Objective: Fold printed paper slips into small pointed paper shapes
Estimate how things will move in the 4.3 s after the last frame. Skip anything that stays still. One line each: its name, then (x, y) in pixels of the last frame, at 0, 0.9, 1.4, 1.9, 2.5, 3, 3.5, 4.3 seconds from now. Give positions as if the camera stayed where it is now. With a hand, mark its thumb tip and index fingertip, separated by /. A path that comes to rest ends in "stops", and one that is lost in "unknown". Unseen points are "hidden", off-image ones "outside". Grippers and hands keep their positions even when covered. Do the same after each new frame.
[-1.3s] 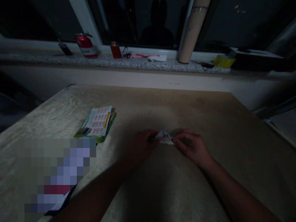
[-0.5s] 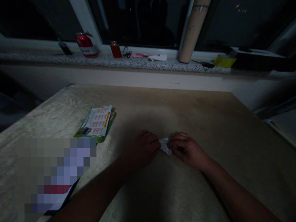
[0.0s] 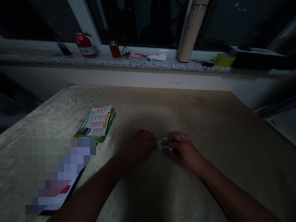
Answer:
left hand: (157, 147)/(157, 148) (158, 145)/(156, 142) (156, 144)/(154, 141) (155, 143)/(154, 141) (154, 141)/(155, 136) (155, 142)/(156, 137) (165, 150)/(166, 145) (166, 150)/(166, 140)
right hand: (165, 151)/(161, 145) (165, 152)/(161, 145) (165, 151)/(161, 145) (165, 152)/(162, 145) (171, 150)/(166, 143) (174, 149)/(167, 142) (171, 147)/(166, 143) (175, 147)/(173, 147)

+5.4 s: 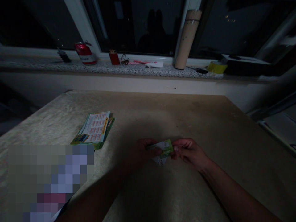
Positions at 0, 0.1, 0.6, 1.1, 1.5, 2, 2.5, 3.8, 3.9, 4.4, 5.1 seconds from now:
folded printed paper slip: (162, 151) (162, 152) (164, 152) (164, 155) (165, 159) (164, 167) (167, 156) (162, 150) (162, 150) (162, 152) (166, 151)
left hand: (163, 151)/(161, 149) (164, 152)/(162, 151) (165, 151)/(162, 151) (167, 151)/(168, 156) (167, 152)/(165, 158) (169, 157)/(164, 164) (164, 152)/(163, 154) (155, 153)/(151, 149) (157, 155)/(152, 154) (153, 152)/(159, 144) (153, 150)/(160, 141)
right hand: (174, 149)/(170, 148) (173, 150)/(169, 149) (171, 150)/(168, 150) (169, 151)/(167, 153) (167, 152)/(168, 153) (168, 158)/(178, 167) (174, 148)/(179, 161) (167, 150)/(167, 148) (166, 153)/(166, 148) (169, 152)/(164, 147) (170, 147)/(167, 147)

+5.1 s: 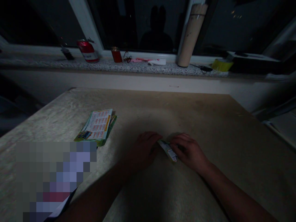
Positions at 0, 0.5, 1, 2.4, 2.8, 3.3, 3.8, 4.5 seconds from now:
folded printed paper slip: (168, 150) (167, 153) (168, 150) (164, 146) stops
left hand: (155, 148)/(162, 139) (162, 156)/(164, 153) (158, 152)/(159, 154) (158, 152)/(162, 150) (157, 150)/(160, 150) (158, 147)/(157, 148) stops
right hand: (172, 146)/(169, 146) (170, 159)/(171, 150) (173, 156)/(168, 148) (172, 152)/(172, 156) (172, 151)/(169, 152) (169, 146)/(169, 149) (169, 146)/(170, 148) (164, 147)/(167, 148)

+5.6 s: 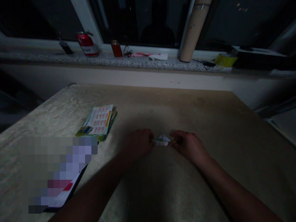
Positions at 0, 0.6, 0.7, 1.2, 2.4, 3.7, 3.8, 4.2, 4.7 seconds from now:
folded printed paper slip: (162, 141) (163, 141) (163, 141) (163, 140) (159, 149) (158, 149) (158, 149) (159, 150) (166, 149)
left hand: (153, 143)/(152, 140) (149, 143)/(151, 141) (151, 143)/(152, 141) (156, 144)/(155, 142) (154, 147)/(158, 146) (152, 146)/(151, 146) (152, 146)/(151, 146) (155, 147)/(151, 147) (156, 147)/(155, 148)
right hand: (172, 143)/(171, 138) (177, 143)/(174, 138) (177, 142)/(173, 136) (168, 145)/(165, 137) (163, 154)/(159, 153) (163, 154)/(158, 151) (163, 154)/(158, 151) (163, 154)/(158, 152) (171, 152)/(169, 144)

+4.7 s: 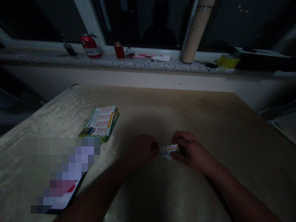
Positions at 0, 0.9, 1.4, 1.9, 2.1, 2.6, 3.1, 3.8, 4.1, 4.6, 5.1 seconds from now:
folded printed paper slip: (168, 151) (168, 152) (166, 158) (166, 158) (166, 157) (166, 162) (166, 165) (167, 163) (167, 163) (167, 163) (168, 155)
left hand: (158, 149)/(157, 150) (167, 148)/(163, 150) (171, 153)/(163, 156) (170, 152)/(165, 155) (170, 152)/(166, 154) (170, 152)/(165, 156) (173, 151)/(168, 157) (172, 149)/(167, 156) (172, 150)/(167, 156) (172, 150)/(167, 156) (170, 150)/(166, 153)
right hand: (174, 154)/(172, 146) (175, 151)/(169, 148) (175, 151)/(169, 151) (172, 154)/(168, 151) (172, 154)/(169, 152) (170, 153)/(171, 150) (172, 149)/(179, 159) (171, 154)/(178, 157) (172, 149)/(179, 157) (172, 150)/(178, 157) (175, 144)/(177, 151)

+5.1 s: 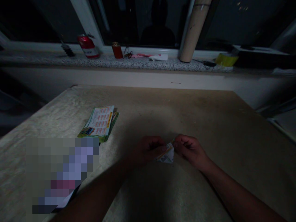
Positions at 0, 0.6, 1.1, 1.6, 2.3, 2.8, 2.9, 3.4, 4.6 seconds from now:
folded printed paper slip: (166, 154) (170, 139) (168, 146) (168, 147) (168, 141) (165, 140) (165, 139) (164, 133) (165, 135)
left hand: (168, 148)/(165, 152) (162, 146)/(162, 140) (164, 144)/(163, 148) (166, 144)/(165, 149) (164, 143)/(163, 142) (162, 140)/(156, 141) (162, 140)/(156, 141) (158, 136)/(157, 131) (165, 140)/(163, 142)
right hand: (173, 143)/(175, 150) (182, 133)/(180, 134) (176, 140)/(175, 142) (176, 140)/(175, 142) (175, 142)/(173, 140) (175, 141)/(171, 138) (174, 140)/(170, 138) (176, 137)/(172, 134) (169, 143)/(166, 140)

